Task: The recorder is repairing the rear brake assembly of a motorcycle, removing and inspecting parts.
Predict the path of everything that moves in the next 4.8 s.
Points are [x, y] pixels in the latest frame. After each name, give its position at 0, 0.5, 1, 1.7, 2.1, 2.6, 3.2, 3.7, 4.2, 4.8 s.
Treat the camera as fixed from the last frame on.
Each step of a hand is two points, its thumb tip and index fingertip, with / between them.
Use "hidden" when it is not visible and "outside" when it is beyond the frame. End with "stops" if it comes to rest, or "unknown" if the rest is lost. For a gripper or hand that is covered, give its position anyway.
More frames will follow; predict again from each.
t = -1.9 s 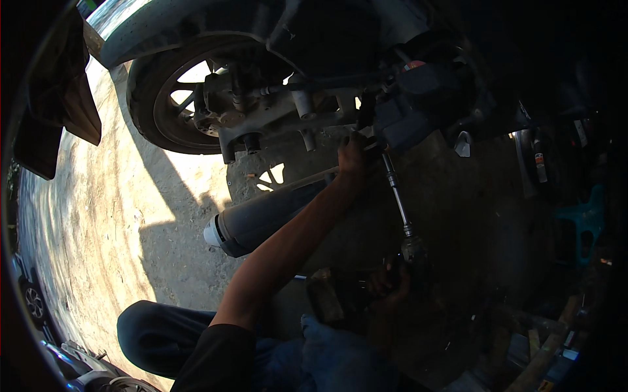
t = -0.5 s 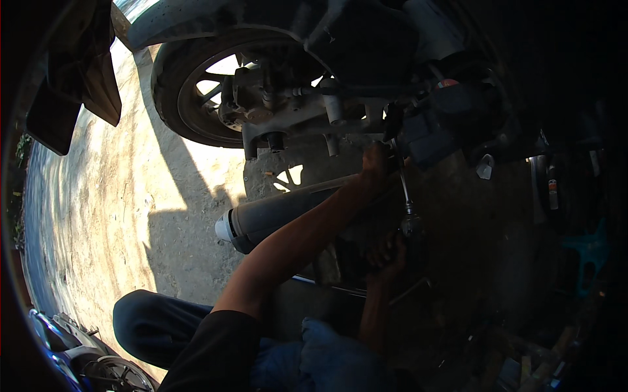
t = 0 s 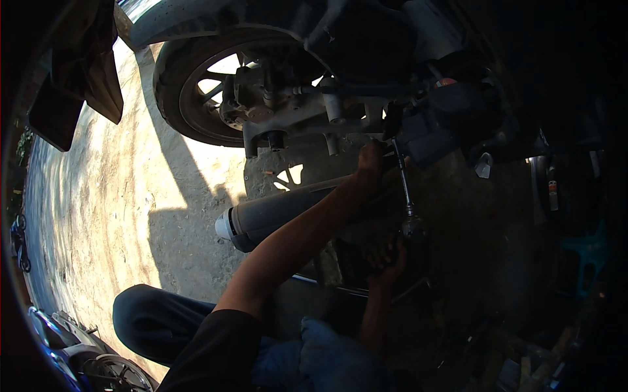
cordless impact wrench: [385, 257] [380, 257] [400, 301] [439, 320] [436, 312] [433, 300] [433, 300] [433, 300] hidden hidden
chrome socket extension bar: [404, 179] [399, 178] [438, 209] [438, 209] [438, 209] [438, 209] [438, 209] [438, 209] hidden hidden
L-shaped hex key: hidden hidden hidden [375, 283] [375, 283] [375, 283] [375, 283] [375, 283] [382, 233] [282, 211]
left hand: [395, 163]/[385, 147] [377, 152]/[380, 144] [410, 166]/[418, 169] [411, 157]/[414, 155] [429, 257]/[425, 250] [360, 257]/[373, 253] [206, 264]/[206, 268] [252, 265]/[261, 264] [314, 279]/[319, 268] [267, 203]/[276, 209]
right hand: [404, 239]/[392, 246] [401, 241]/[386, 234] [421, 297]/[408, 291] [438, 292]/[449, 290] [432, 271]/[429, 265] [545, 167]/[543, 165] [470, 257]/[474, 255] [392, 287]/[392, 279] [390, 241]/[392, 237] [298, 210]/[302, 196]

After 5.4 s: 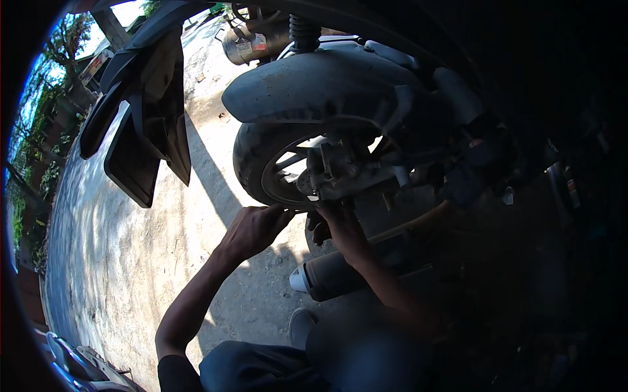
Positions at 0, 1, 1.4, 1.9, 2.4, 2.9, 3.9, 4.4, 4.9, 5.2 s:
L-shaped hex key: [302, 210] [306, 199] [307, 209] [323, 206] [316, 205] [310, 212] [301, 204] [294, 211] [288, 212] [311, 209]
left hand: [291, 217]/[286, 214] [289, 207]/[284, 199] [300, 219]/[295, 217] [330, 218]/[329, 210] [318, 214]/[324, 204] [305, 215]/[304, 211] [286, 199]/[291, 176] [263, 209]/[274, 208] [250, 209]/[268, 211] [312, 212]/[312, 202]
right hand: [323, 202]/[314, 216] [320, 200]/[310, 211] [316, 217]/[314, 205] [319, 206]/[325, 206] [319, 202]/[321, 207] [322, 202]/[317, 217] [327, 198]/[317, 203] [328, 191]/[319, 204] [322, 201]/[312, 209] [328, 201]/[318, 203]

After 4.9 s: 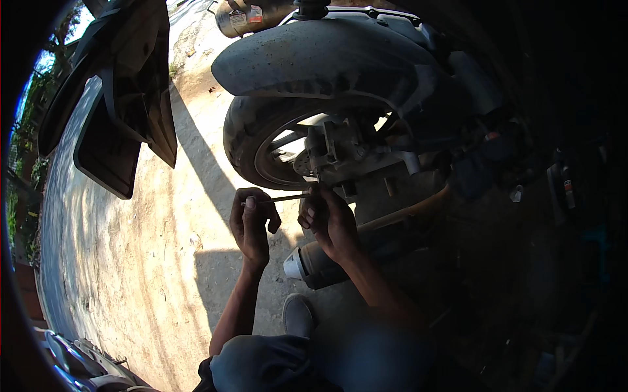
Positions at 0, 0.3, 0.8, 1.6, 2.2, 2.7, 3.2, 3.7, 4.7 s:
L-shaped hex key: [285, 198] [312, 196] [303, 197] [292, 198] [304, 203] [326, 208] [328, 216] stops
left hand: [243, 197]/[263, 198] [315, 202]/[314, 190] [324, 176]/[322, 169] [266, 200]/[280, 202] [293, 208]/[303, 220] [315, 183]/[325, 190] [318, 177]/[328, 188] [317, 176]/[326, 180] [314, 185]/[324, 179]
right hand: [323, 186]/[312, 195] [330, 187]/[319, 189] [324, 185]/[319, 184] [318, 186]/[307, 193] [307, 207]/[301, 221] [331, 245]/[327, 233] [335, 241]/[316, 247] [328, 246]/[330, 236] [323, 247]/[329, 250]

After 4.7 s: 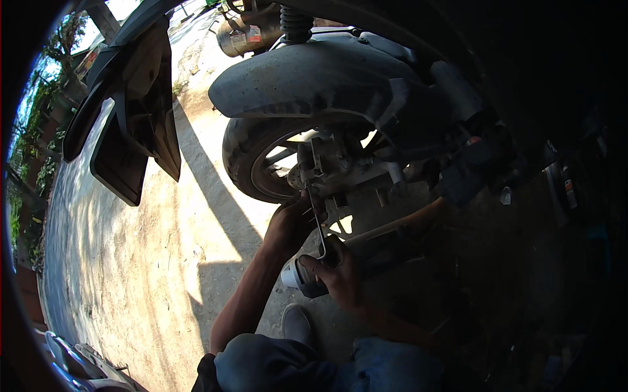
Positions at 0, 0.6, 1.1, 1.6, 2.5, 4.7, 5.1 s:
L-shaped hex key: [319, 230] [317, 223] [321, 227] [323, 221] [330, 223] [319, 240] [316, 225]
left hand: [305, 198]/[315, 192] [307, 190]/[318, 190] [311, 193]/[325, 188] [312, 191]/[325, 187] [316, 190]/[331, 192] [305, 198]/[312, 195] [304, 191]/[320, 190]
right hand: [314, 256]/[320, 259] [315, 245]/[324, 224] [313, 257]/[318, 241] [328, 243]/[334, 250] [333, 251]/[335, 239] [328, 253]/[317, 259] [318, 248]/[313, 242]

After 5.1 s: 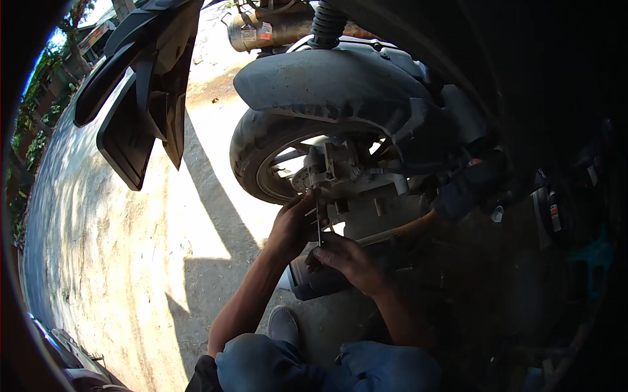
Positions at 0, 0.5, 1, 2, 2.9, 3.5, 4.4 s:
L-shaped hex key: [319, 227] [319, 236] [320, 231] [322, 230] [310, 244] [410, 312] [477, 249]
left hand: [310, 193]/[325, 195] [306, 194]/[322, 190] [321, 218]/[325, 194] [310, 194]/[327, 189] [318, 215]/[320, 195] [341, 274]/[344, 263] [285, 274]/[293, 274]
right hand: [321, 251]/[315, 244] [321, 238]/[314, 230] [323, 235]/[314, 231] [322, 228]/[315, 223] [309, 223]/[303, 217] [418, 275]/[406, 281] [500, 233]/[499, 232]

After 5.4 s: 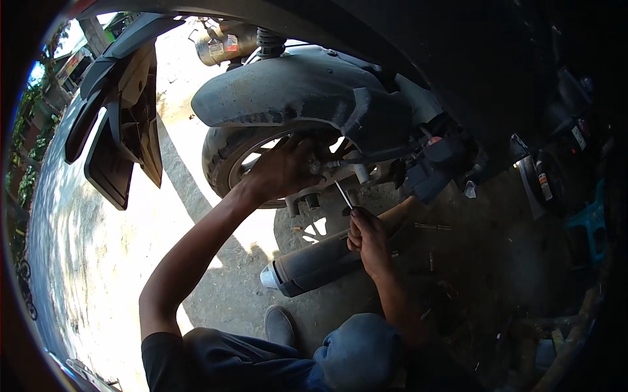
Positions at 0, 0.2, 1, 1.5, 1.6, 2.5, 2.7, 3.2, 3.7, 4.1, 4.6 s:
L-shaped hex key: [344, 195] [344, 190] [345, 190] [336, 197] [340, 223] [331, 183] [328, 182] [334, 180] [327, 181] [322, 181] [315, 182]
left hand: [322, 181]/[318, 151] [325, 176]/[323, 146] [332, 174]/[325, 141] [327, 177]/[317, 142] [326, 205]/[321, 170] [312, 194]/[311, 181] [316, 187]/[315, 177] [324, 178]/[320, 171] [346, 180]/[345, 162] [345, 177]/[342, 165] [290, 199]/[295, 191]
right hand: [356, 213]/[353, 224] [356, 207]/[350, 213] [353, 201]/[349, 215] [353, 210]/[347, 220] [347, 225]/[345, 236] [345, 184]/[336, 194] [345, 185]/[336, 195] [346, 185]/[338, 193] [349, 186]/[347, 189] [349, 186]/[343, 186] [344, 183]/[335, 188]

